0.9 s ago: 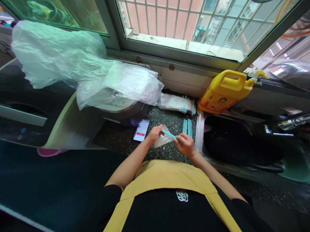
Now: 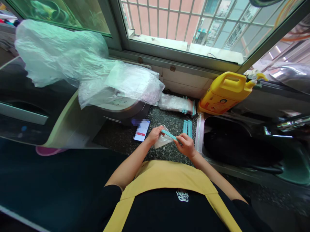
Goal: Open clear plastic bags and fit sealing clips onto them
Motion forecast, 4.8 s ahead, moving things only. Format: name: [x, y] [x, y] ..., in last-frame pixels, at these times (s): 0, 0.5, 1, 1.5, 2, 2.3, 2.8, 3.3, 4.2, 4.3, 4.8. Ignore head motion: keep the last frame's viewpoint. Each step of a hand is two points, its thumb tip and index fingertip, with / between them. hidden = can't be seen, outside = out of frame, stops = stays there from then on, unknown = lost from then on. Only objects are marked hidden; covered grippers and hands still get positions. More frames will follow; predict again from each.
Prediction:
teal sealing clip: [170, 135] [170, 135] [170, 135] [170, 135] [170, 135] [170, 135] [170, 135] [170, 135] [175, 135] [176, 136] [180, 136]
right hand: [175, 140]/[174, 139] [175, 139]/[174, 138] [175, 139]/[174, 138] [175, 139]/[174, 138] [174, 138]/[173, 137] [175, 138]/[174, 137] [174, 138]/[173, 136] [174, 137]/[173, 135] [180, 136]/[180, 134] [181, 135]/[181, 134] [185, 135]/[185, 135]

